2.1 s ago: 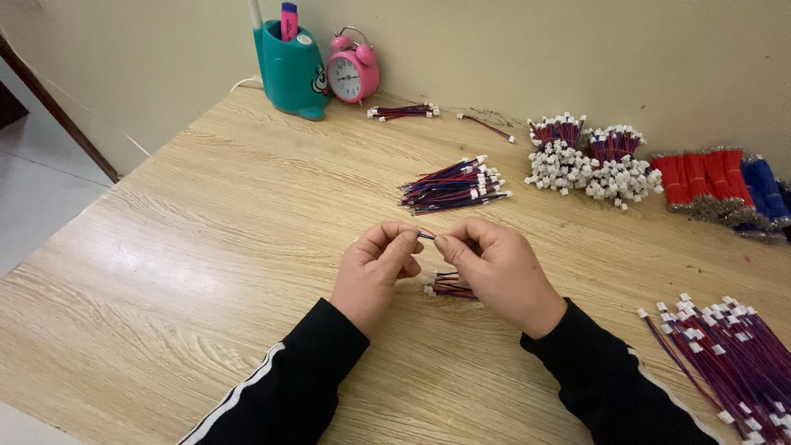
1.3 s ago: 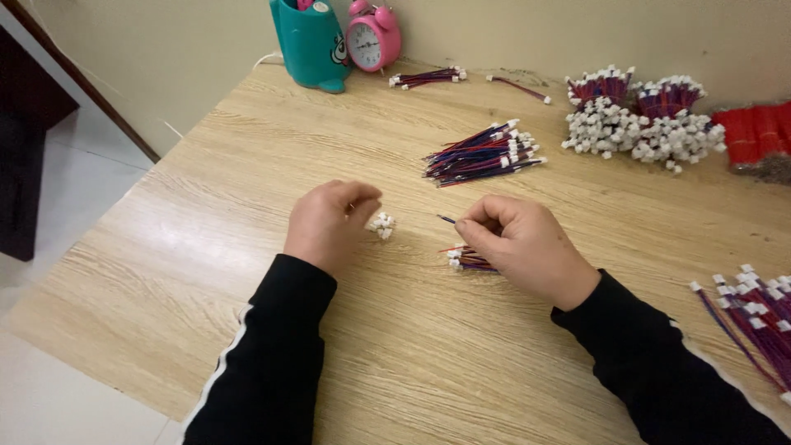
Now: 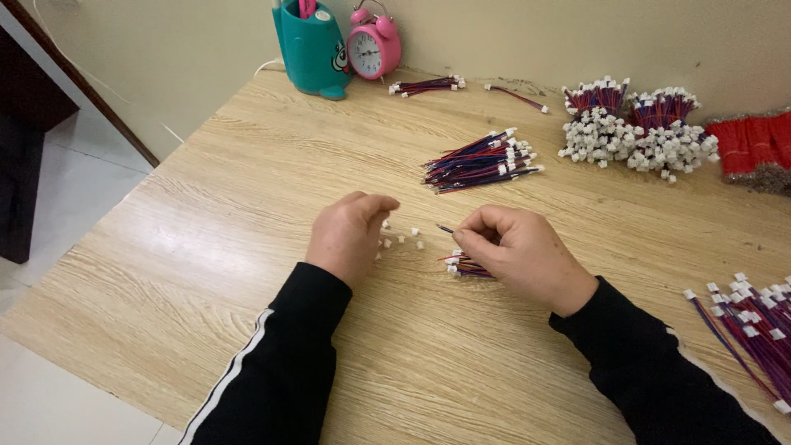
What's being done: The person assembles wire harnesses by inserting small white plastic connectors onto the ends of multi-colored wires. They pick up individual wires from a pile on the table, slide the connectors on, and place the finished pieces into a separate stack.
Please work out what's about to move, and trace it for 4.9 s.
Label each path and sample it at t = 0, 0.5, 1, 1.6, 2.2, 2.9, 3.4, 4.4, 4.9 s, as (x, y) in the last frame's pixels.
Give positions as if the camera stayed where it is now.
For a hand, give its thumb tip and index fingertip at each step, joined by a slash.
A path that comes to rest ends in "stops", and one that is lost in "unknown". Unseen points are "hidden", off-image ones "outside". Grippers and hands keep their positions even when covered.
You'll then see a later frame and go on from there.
left hand: (385, 212)/(395, 206) (424, 255)/(424, 242) (427, 219)/(430, 218) (424, 212)/(436, 223) (427, 213)/(438, 223) (428, 215)/(440, 223) (426, 214)/(438, 223) (432, 217)/(439, 224) (436, 218)/(445, 220)

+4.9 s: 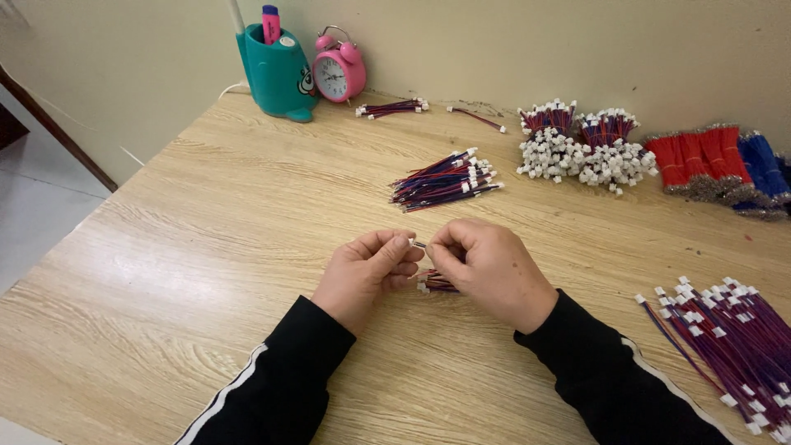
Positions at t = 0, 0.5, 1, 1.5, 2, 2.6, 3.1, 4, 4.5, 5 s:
multi-colored wire harness: (423, 246) (422, 250) (414, 244) (419, 246) (418, 244) (421, 244) (418, 244) (474, 309) stops
multi-colored wire harness: hidden hidden hidden hidden hidden hidden hidden hidden (445, 209) (426, 250)
left hand: (405, 236)/(414, 237) (410, 243)/(416, 247) (393, 232)/(398, 234) (396, 237)/(398, 228) (395, 236)/(399, 227) (395, 236)/(400, 227) (398, 237)/(402, 230) (443, 281)/(442, 268) (454, 299)/(452, 265) (432, 263)/(431, 225)
right hand: (430, 247)/(434, 256) (427, 249)/(430, 259) (414, 257)/(412, 258) (426, 249)/(432, 254) (429, 244)/(430, 251) (426, 244)/(434, 252) (420, 244)/(431, 255) (472, 197)/(469, 188) (469, 204)/(471, 209) (454, 255)/(449, 246)

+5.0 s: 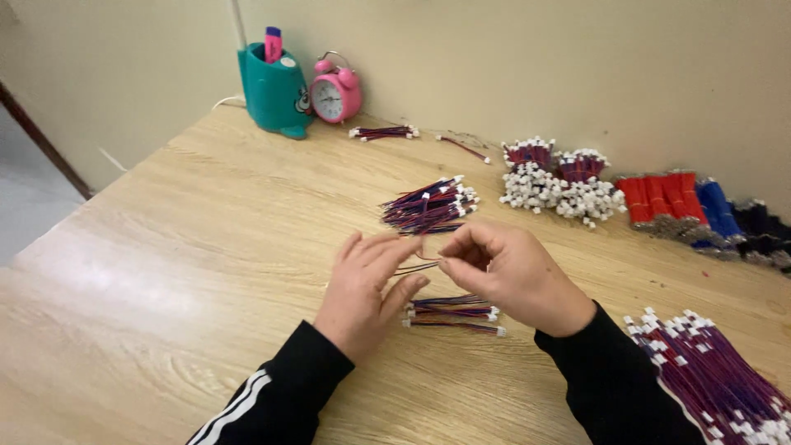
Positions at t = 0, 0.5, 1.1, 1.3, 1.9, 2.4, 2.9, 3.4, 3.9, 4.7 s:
multi-colored wire harness: (418, 265) (434, 274) (460, 247) (459, 240) (470, 225) (475, 233) (453, 233) (427, 258) (426, 253) (423, 260)
left hand: (423, 277)/(424, 241) (426, 276)/(423, 277) (417, 254)/(421, 250) (421, 247)/(423, 243) (418, 233)/(403, 216) (472, 241)/(470, 220) (402, 246)/(406, 249) (420, 260)/(424, 260) (414, 253)/(413, 249) (407, 256)/(410, 252)
right hand: (444, 270)/(439, 261) (453, 276)/(454, 276) (503, 243)/(498, 242) (503, 235)/(499, 230) (532, 215)/(521, 206) (495, 240)/(479, 235) (511, 228)/(500, 223) (435, 260)/(435, 267) stops

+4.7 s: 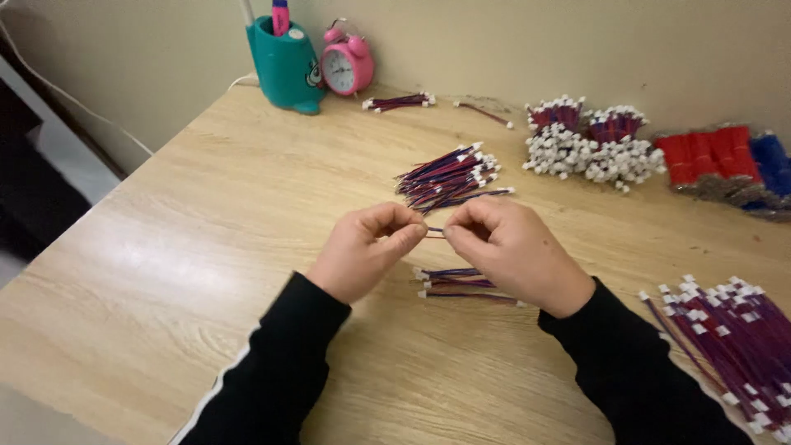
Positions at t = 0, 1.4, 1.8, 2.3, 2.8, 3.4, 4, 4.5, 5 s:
left hand: (420, 229)/(424, 225) (378, 233)/(375, 229) (415, 240)/(420, 226) (425, 234)/(424, 232) (412, 227)/(424, 221) (422, 234)/(429, 228) (426, 231)/(430, 231) (414, 229)/(424, 222) (419, 231)/(426, 224)
right hand: (448, 232)/(446, 234) (445, 244)/(443, 251) (449, 243)/(448, 248) stops

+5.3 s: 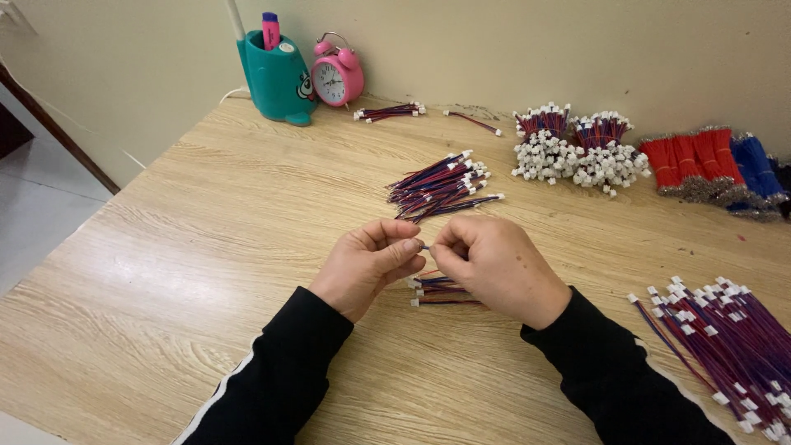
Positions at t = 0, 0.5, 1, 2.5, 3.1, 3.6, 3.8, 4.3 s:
multi-colored wire harness: (428, 247) (428, 245) (428, 244) (465, 286) hidden hidden hidden hidden
multi-colored wire harness: hidden hidden hidden hidden hidden hidden (414, 199) (421, 215)
multi-colored wire harness: hidden hidden hidden (407, 214) (408, 209) (390, 199) hidden hidden
left hand: (414, 242)/(415, 231) (415, 241)/(416, 226) (408, 240)/(413, 225) (426, 265)/(430, 254) (377, 226)/(380, 218) (375, 224)/(379, 212) (375, 218)/(378, 195) (410, 233)/(407, 199)
right hand: (437, 250)/(439, 255) (436, 244)/(432, 248) (435, 250)/(443, 253) (469, 206)/(463, 201) (427, 200)/(427, 190) (423, 199)/(424, 197) (429, 193)/(428, 188) (438, 202)/(440, 201)

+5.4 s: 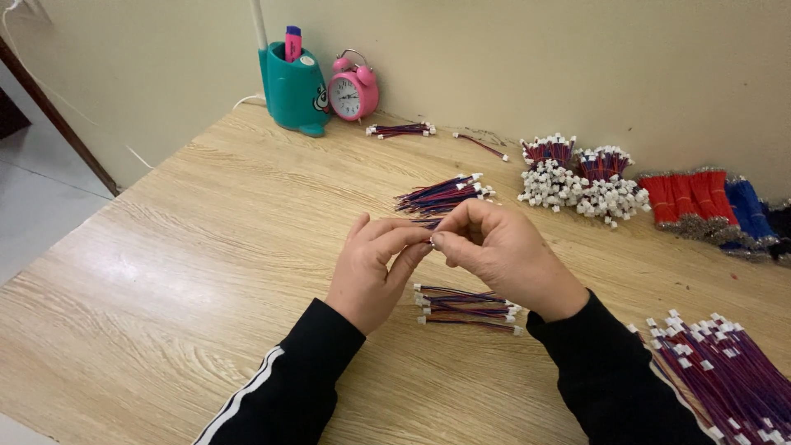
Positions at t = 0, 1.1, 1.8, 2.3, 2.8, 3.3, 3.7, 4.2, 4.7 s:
multi-colored wire harness: (430, 240) (414, 228) (444, 224) (423, 248) (420, 239) (418, 236) stops
left hand: (429, 247)/(434, 237) (412, 236)/(421, 231) (404, 242)/(408, 245) (417, 251)/(421, 252) (406, 238)/(411, 238) (403, 233)/(409, 232) (401, 232)/(407, 233) stops
right hand: (437, 242)/(436, 235) (426, 216)/(414, 214) (489, 196)/(484, 205) (427, 250)/(428, 252) (433, 240)/(429, 244) (435, 238)/(430, 246) (427, 238)/(425, 241) (428, 235)/(426, 248) (430, 229)/(425, 238)

